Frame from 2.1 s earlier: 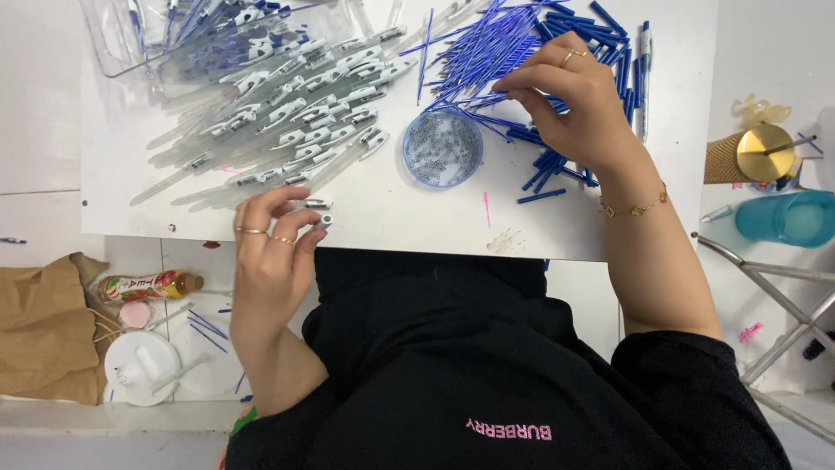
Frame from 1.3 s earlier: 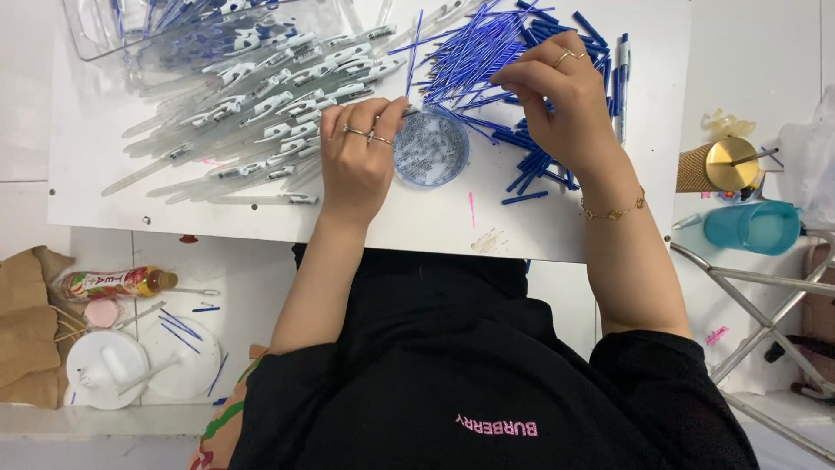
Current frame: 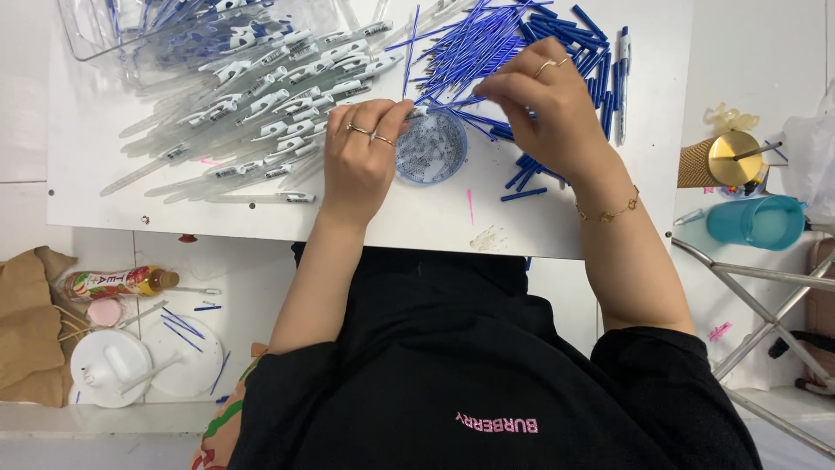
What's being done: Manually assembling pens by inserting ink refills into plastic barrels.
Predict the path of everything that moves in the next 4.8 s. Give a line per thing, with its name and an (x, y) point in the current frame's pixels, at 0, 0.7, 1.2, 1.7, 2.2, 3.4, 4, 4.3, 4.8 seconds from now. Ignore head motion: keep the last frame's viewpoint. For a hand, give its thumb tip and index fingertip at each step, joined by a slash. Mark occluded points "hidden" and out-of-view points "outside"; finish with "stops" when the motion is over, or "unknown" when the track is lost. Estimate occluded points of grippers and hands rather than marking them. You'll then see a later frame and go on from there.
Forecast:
clear pen barrel with white clip: (376, 123) (363, 133) (361, 132) (358, 129) (362, 132) hidden hidden hidden hidden
thin blue ink refill: (450, 104) (433, 131) (431, 128) (428, 125) (424, 129) hidden hidden hidden hidden
dark blue pen plunger tube: hidden hidden hidden (462, 119) (446, 129) hidden hidden hidden hidden
left hand: (402, 110)/(409, 103) (427, 129)/(414, 126) (426, 124)/(414, 123) (423, 124)/(412, 121) (427, 125)/(416, 123) outside (344, 155)/(340, 138) (339, 144)/(344, 137) (430, 154)/(426, 148)
right hand: (493, 86)/(477, 91) (498, 96)/(490, 69) (515, 93)/(518, 87) (466, 118)/(464, 113) (459, 125)/(456, 120) (503, 96)/(523, 56) (512, 96)/(509, 94) (521, 79)/(514, 81) (509, 72)/(506, 82)

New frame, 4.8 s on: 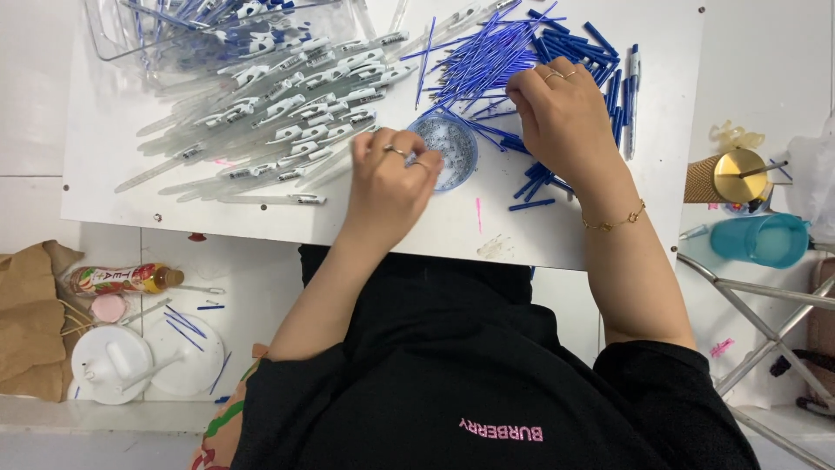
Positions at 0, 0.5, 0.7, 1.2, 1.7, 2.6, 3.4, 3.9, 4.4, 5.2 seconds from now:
thin blue ink refill: hidden hidden hidden (481, 121) (463, 134) (462, 133) (467, 139) (473, 132) stops
left hand: (441, 162)/(437, 156) (458, 171)/(473, 172) (451, 159)/(462, 154) (439, 151)/(430, 139) (438, 151)/(433, 143) (434, 150)/(430, 142) (446, 154)/(441, 149) stops
right hand: (521, 85)/(518, 95) (522, 85)/(519, 94) (521, 88)/(513, 92) (509, 96)/(499, 110) (499, 106)/(492, 117) (502, 106)/(492, 118) (576, 67)/(568, 38) (611, 54)/(619, 39) (590, 57)/(599, 40) (589, 59)/(586, 47)

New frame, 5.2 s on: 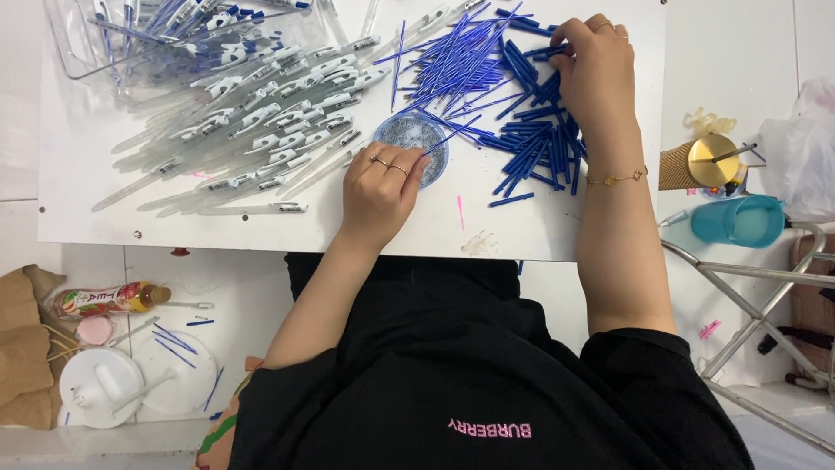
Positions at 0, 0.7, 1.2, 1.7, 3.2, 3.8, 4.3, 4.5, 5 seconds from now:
thin blue ink refill: (451, 136) (455, 134) (454, 135) (450, 135) hidden hidden (412, 145) (409, 153) hidden
dark blue pen plunger tube: (547, 51) (526, 58) (490, 95) (486, 110) (493, 73) (486, 81) (460, 125) (454, 130) (449, 162)
clear pen barrel with white clip: hidden hidden hidden hidden hidden (230, 178) (316, 187) (328, 189) (384, 185)
left hand: (426, 158)/(421, 151) (427, 158)/(422, 151) (426, 157)/(422, 151) (426, 156)/(421, 151) (226, 184)/(219, 170) (249, 169)/(234, 161) (368, 177)/(352, 167) (381, 177)/(365, 170) (436, 170)/(434, 167)
right hand: (559, 55)/(555, 44) (552, 63)/(538, 52) (498, 82)/(486, 87) (502, 86)/(482, 105) (502, 67)/(492, 67) (494, 82)/(483, 82) (466, 118)/(457, 118) (461, 123)/(452, 122) (430, 175)/(419, 143)

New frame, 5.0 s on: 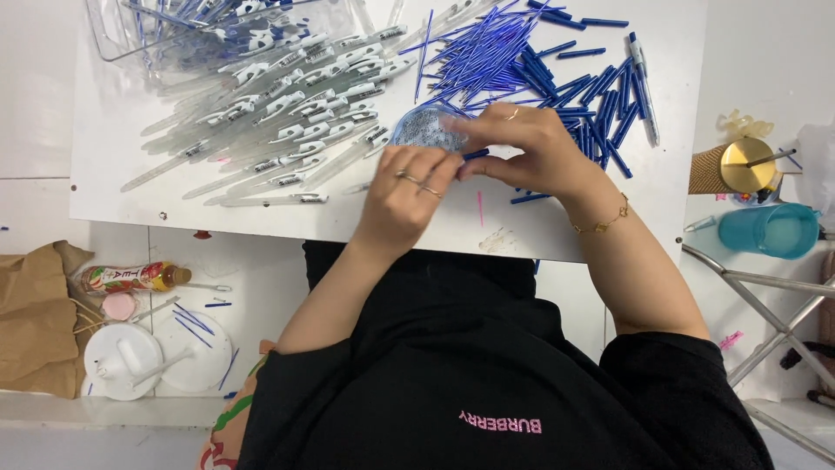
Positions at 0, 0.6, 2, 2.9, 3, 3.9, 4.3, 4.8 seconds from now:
right hand: (454, 167)/(445, 133) (525, 70)/(536, 54) (522, 78)/(518, 76) (503, 103)/(500, 104) (504, 103)/(502, 106) (502, 105)/(500, 107) (497, 109)/(496, 111) (494, 113)/(494, 114)

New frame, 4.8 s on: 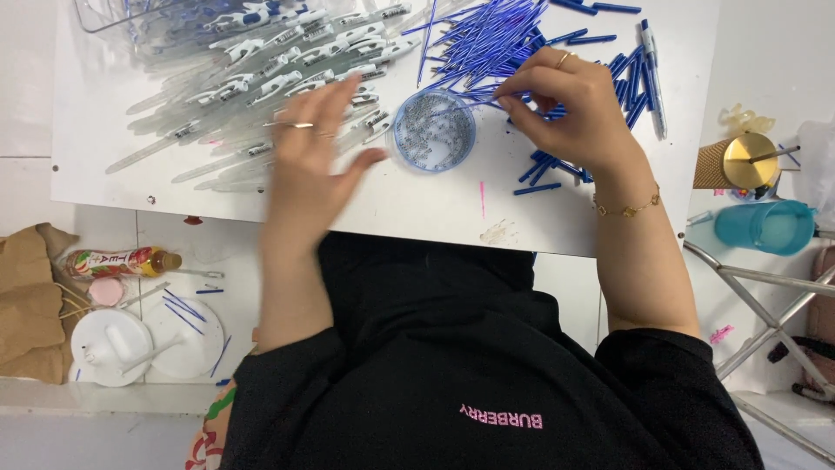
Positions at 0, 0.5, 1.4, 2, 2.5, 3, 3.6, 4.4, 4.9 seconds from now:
clear pen barrel with white clip: (250, 184) (259, 176) (387, 187) (401, 169) (390, 160) (381, 151) (376, 152) (375, 153) (382, 154)
thin blue ink refill: (467, 107) (464, 108) (461, 139) (472, 145) (460, 161) (444, 140) (439, 135) (435, 136) hidden
left hand: (387, 154)/(357, 90) (307, 172)/(297, 173) (409, 182)/(400, 167) (428, 167)/(419, 158) (476, 167)/(449, 152) (440, 140)/(427, 137) stops
right hand: (499, 99)/(499, 101) (499, 98)/(498, 100) (498, 118)/(495, 124) (482, 137)/(475, 142) (467, 167)/(463, 160) (532, 89)/(527, 80) (536, 81)/(523, 86) (471, 117)/(473, 117) (451, 135)/(455, 136)

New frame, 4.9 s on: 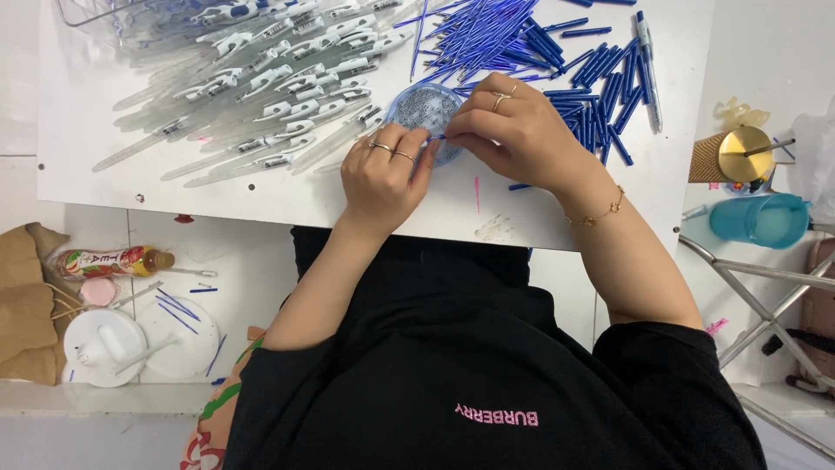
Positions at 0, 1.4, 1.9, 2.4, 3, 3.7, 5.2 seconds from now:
clear pen barrel with white clip: (378, 151) (400, 161) (315, 58) hidden hidden hidden hidden
dark blue pen plunger tube: (442, 136) (457, 161) hidden hidden hidden hidden hidden
left hand: (431, 138)/(426, 134) (452, 153)/(448, 143) (319, 70)/(350, 56) outside (317, 163)/(311, 153) (330, 143)/(331, 132) (389, 104)/(386, 101)
right hand: (448, 131)/(452, 133) (449, 175)/(460, 157) (481, 165)/(490, 128) (486, 101)/(498, 100) (502, 96)/(503, 97) (547, 42)/(542, 40) (506, 86)/(500, 87)

